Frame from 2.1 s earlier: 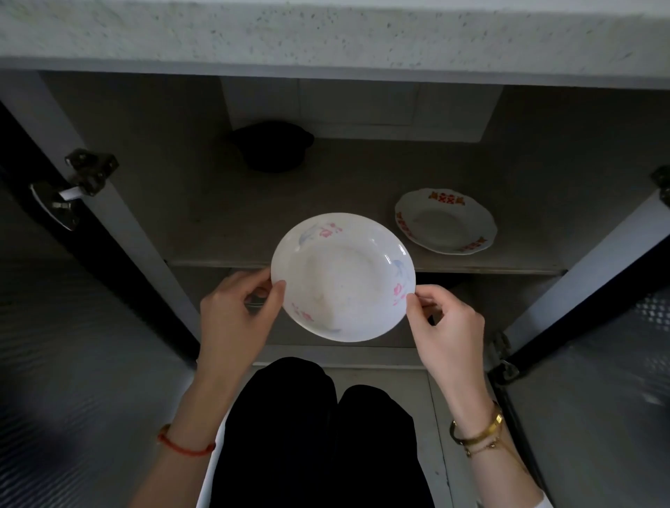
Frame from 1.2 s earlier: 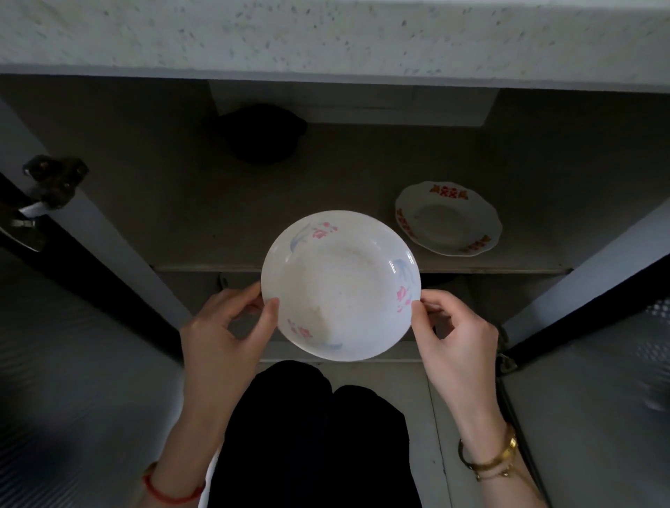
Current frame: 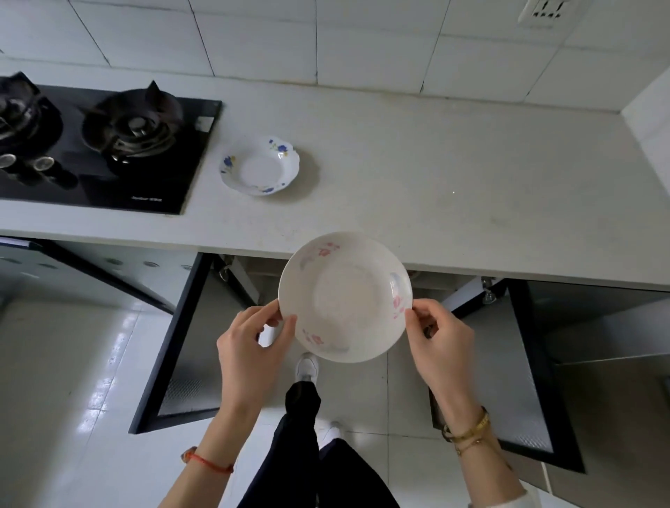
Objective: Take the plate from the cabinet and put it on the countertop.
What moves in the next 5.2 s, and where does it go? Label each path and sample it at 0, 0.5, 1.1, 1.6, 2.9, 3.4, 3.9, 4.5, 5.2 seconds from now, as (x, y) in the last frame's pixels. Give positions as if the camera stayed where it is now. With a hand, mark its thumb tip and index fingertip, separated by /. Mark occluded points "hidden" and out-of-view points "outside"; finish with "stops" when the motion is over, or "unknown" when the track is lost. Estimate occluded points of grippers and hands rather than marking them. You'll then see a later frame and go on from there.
white plate with pink flowers: (345, 297) (354, 243) (345, 166) (344, 171) (342, 180) stops
left hand: (292, 319)/(292, 307) (302, 253)/(302, 242) (304, 163)/(305, 159) (309, 170)/(310, 171) (312, 178)/(307, 183) (302, 154)/(297, 140) (296, 155)/(293, 136) (334, 221)/(330, 197) (369, 329)/(365, 304)
right hand: (407, 314)/(402, 309) (416, 257)/(411, 255) (392, 168)/(385, 172) (384, 168)/(381, 175) (377, 179)/(375, 183) (380, 158)/(393, 149) (391, 162)/(405, 144) (455, 234)/(468, 209) (493, 339)/(500, 313)

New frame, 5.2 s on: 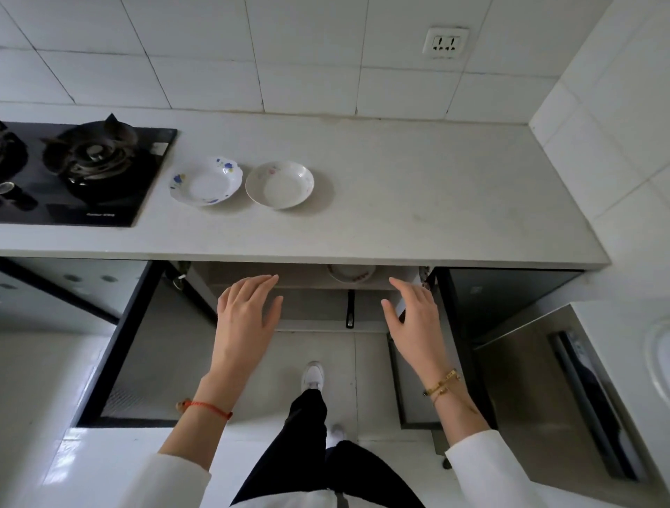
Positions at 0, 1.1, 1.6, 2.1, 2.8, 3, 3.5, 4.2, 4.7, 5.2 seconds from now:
scalloped plate with red and orange pattern: (352, 272) (352, 272) (352, 272) (352, 272) (347, 269) (345, 275) (339, 290) (336, 298) (335, 298) (332, 320)
left hand: (276, 300)/(273, 279) (312, 293)/(312, 284) (316, 287)/(314, 277) (322, 268)/(320, 264) (327, 268)/(323, 269) (325, 274)/(323, 275) (317, 290)/(315, 285) (315, 300)/(312, 291) (312, 307)/(308, 297) (304, 338)/(297, 327)
right hand: (385, 302)/(392, 281) (365, 290)/(369, 282) (365, 288)/(369, 280) (370, 270)/(377, 264) (369, 272)/(369, 270) (368, 277)/(367, 274) (363, 292)/(365, 285) (361, 303)/(364, 295) (361, 310)/(365, 302) (365, 333)/(369, 324)

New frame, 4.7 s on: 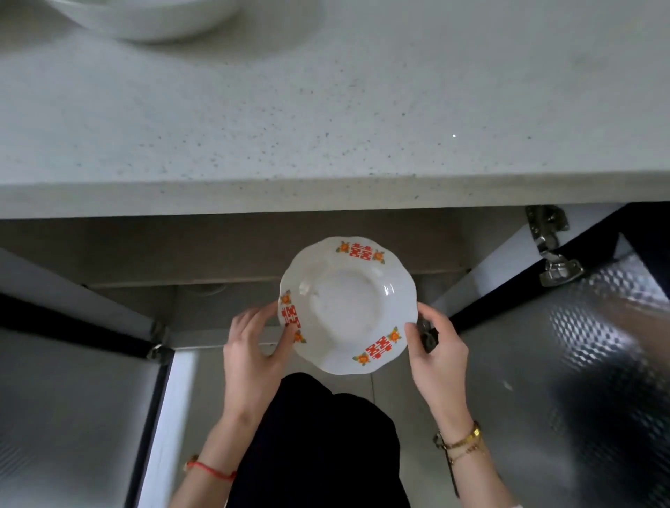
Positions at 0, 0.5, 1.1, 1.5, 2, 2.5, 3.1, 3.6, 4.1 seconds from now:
scalloped plate with red and orange pattern: (348, 305) (354, 401) hidden hidden outside outside outside outside outside
left hand: (294, 327)/(284, 303) (263, 468)/(240, 427) unknown
right hand: (407, 325)/(414, 305) (466, 430)/(468, 393) unknown

